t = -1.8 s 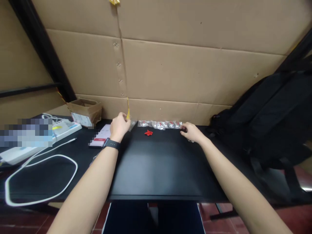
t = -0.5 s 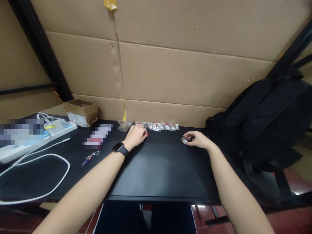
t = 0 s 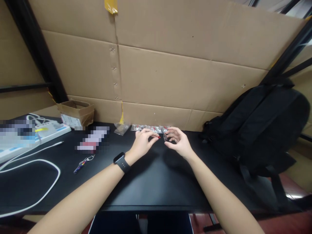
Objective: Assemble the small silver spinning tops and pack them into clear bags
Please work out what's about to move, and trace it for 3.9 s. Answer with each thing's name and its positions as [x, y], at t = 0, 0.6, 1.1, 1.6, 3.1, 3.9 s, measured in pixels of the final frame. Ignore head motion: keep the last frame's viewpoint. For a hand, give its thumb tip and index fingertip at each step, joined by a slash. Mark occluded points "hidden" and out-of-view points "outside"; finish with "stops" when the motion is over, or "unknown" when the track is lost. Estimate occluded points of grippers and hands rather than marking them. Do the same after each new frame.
silver spinning top disc: [165, 135] [163, 139] [162, 140] [161, 141] [160, 142] [164, 149]
red plastic stem: [158, 137] [160, 138] hidden hidden hidden [163, 146]
left hand: [158, 138]/[159, 137] [161, 139]/[161, 140] [161, 140]/[161, 141] [159, 141]/[160, 141] [162, 145]/[162, 147] [164, 150]/[164, 147]
right hand: [166, 143]/[169, 130] [163, 147]/[167, 133] [163, 147]/[165, 134] [162, 147]/[163, 136] [164, 143]/[162, 143] [167, 142]/[166, 144]

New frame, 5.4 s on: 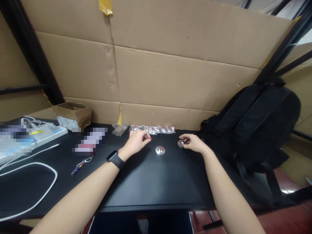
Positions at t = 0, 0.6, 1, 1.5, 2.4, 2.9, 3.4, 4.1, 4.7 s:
silver spinning top disc: [181, 143] [159, 139] [158, 140] [157, 141] [158, 139] [159, 142] [160, 142] [158, 145] [152, 153]
red plastic stem: [150, 138] [157, 139] [156, 140] hidden hidden hidden hidden [157, 143] [151, 150]
left hand: [150, 140]/[150, 140] [159, 140]/[160, 140] [158, 140]/[159, 141] [157, 142]/[158, 142] [157, 139]/[158, 143] [159, 140]/[158, 145] [159, 139]/[161, 135] [157, 145]/[156, 147] [152, 149]/[151, 151]
right hand: [183, 146]/[179, 139] [160, 145]/[161, 135] [159, 147]/[161, 135] [158, 148]/[161, 142] [158, 146]/[159, 140] [161, 143]/[159, 143] [163, 142]/[163, 144] [163, 143]/[160, 143] [162, 149]/[161, 150]

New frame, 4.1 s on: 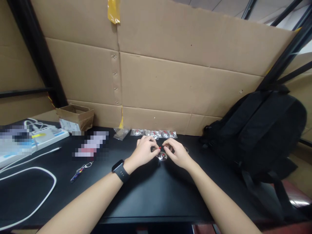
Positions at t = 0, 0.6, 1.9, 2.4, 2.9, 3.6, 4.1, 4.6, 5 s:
silver spinning top disc: [162, 157] [161, 157] [166, 147] [166, 143] [162, 144] [161, 147] [160, 145] [167, 141] [169, 140]
silver spinning top disc: [160, 150] [154, 159] [158, 142] [157, 141] [159, 143] [159, 145] [159, 145] [166, 141] [168, 140]
red plastic stem: [164, 156] [163, 155] [168, 146] [168, 142] [165, 144] [164, 145] [164, 145] [171, 141] [173, 141]
red plastic stem: [159, 148] [153, 156] [156, 140] [156, 141] hidden hidden hidden [163, 141] [166, 141]
small clear plastic bag: [121, 133] [121, 133] [121, 133] [121, 133] [121, 133] [121, 133] [121, 133] [124, 133] [128, 122]
left hand: [160, 150]/[158, 152] [154, 155]/[153, 157] [155, 139]/[155, 142] [157, 139]/[159, 142] [159, 144]/[161, 146] [160, 143]/[161, 147] [160, 142]/[159, 146] [122, 133]/[120, 133] [121, 123]/[121, 122]
right hand: [165, 149]/[163, 149] [164, 154]/[163, 156] [171, 146]/[169, 148] [170, 143]/[168, 145] [166, 144]/[164, 144] [163, 146]/[160, 140] [160, 151]/[160, 140] [166, 147]/[166, 136] [169, 145]/[168, 135]

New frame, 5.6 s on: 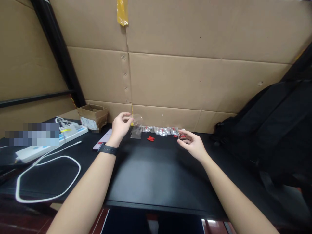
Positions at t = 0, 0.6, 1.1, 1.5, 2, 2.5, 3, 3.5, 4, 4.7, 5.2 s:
silver spinning top disc: [179, 136] [184, 137] [181, 152] [178, 154] [173, 152] [172, 152] [171, 151] [170, 151] [169, 147] [169, 146] [165, 140]
silver spinning top disc: [178, 136] [183, 138] [180, 153] [177, 155] [173, 153] [172, 152] [171, 152] [170, 151] [167, 147] [168, 146] [164, 140]
red plastic stem: [183, 137] [188, 138] [182, 149] [179, 151] [176, 151] hidden hidden hidden hidden hidden hidden
small clear plastic bag: [137, 122] [171, 148] [169, 147] [170, 149] [167, 147] [169, 147] [170, 148] [170, 151] [168, 147] [168, 146] [165, 140]
left hand: [134, 118]/[131, 115] [173, 159]/[174, 158] [172, 167]/[177, 158] [174, 169]/[179, 160] [174, 170]/[179, 160] [172, 169]/[179, 161] [172, 164]/[175, 159] [166, 151]/[165, 152] [161, 147]/[163, 141] [164, 147]/[165, 148] [159, 137]/[160, 142]
right hand: [179, 141]/[178, 131] [185, 144]/[184, 133] [184, 156]/[181, 152] [180, 157]/[179, 154] [178, 155]/[177, 152] [172, 150]/[176, 147] [175, 152]/[175, 147] [174, 154]/[173, 151] [173, 147]/[172, 141] [172, 148]/[170, 148] [167, 143]/[169, 142]

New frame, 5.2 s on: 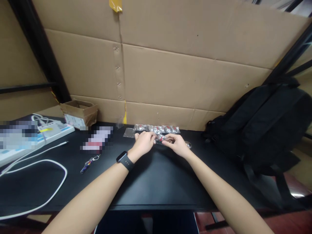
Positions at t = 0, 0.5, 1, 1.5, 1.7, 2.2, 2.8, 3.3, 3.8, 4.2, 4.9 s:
silver spinning top disc: [160, 138] [152, 126] hidden hidden hidden hidden hidden hidden hidden hidden hidden
silver spinning top disc: [159, 138] [151, 127] hidden hidden hidden hidden hidden hidden hidden hidden hidden
small clear plastic bag: [160, 138] [151, 127] [149, 127] [154, 129] [157, 130] stops
silver spinning top disc: hidden hidden [187, 144] [187, 144] [187, 144] [186, 143] [186, 144] [176, 135] [166, 140] [164, 140] [164, 142]
red plastic stem: hidden hidden hidden hidden hidden hidden [153, 135] [163, 138] [164, 140] hidden hidden
left hand: [155, 136]/[156, 141] [136, 125]/[137, 121] [128, 126]/[130, 126] [136, 139]/[135, 136] [134, 138]/[130, 133] [145, 139]/[147, 138] [151, 135]/[152, 136] [162, 138]/[163, 140] [165, 140]/[165, 141] [162, 140]/[163, 142] [168, 142]/[166, 146]
right hand: [163, 142]/[164, 140] [152, 125]/[155, 127] [149, 128]/[150, 126] [160, 131]/[158, 128] [179, 136]/[176, 134] [186, 147]/[182, 139] [187, 146]/[184, 142] [177, 141]/[177, 134] [169, 145]/[169, 135] [166, 146]/[167, 137] [168, 143]/[164, 141]

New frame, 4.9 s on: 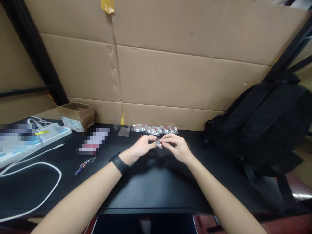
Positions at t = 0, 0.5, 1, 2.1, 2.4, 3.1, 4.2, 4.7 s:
silver spinning top disc: [159, 143] [158, 144] [160, 144] [159, 147] [160, 150] [169, 144] stops
red plastic stem: hidden hidden hidden [162, 146] [162, 148] [170, 142] stops
silver spinning top disc: [188, 146] [188, 146] [188, 146] [188, 146] [188, 146] hidden [186, 146] [177, 137]
red plastic stem: hidden hidden hidden hidden [143, 138] [143, 138] [143, 138] [153, 137]
left hand: [163, 143]/[162, 147] [163, 145]/[162, 148] [161, 140]/[163, 139] [162, 152]/[162, 146] [161, 155]/[162, 150] [135, 134]/[140, 131] [142, 140]/[141, 141] [153, 138]/[153, 137]
right hand: [163, 144]/[160, 142] [163, 143]/[162, 145] [165, 142]/[164, 144] [164, 145]/[164, 147] [165, 144]/[164, 147] [171, 140]/[171, 142] [186, 148]/[183, 141] [179, 143]/[179, 130]

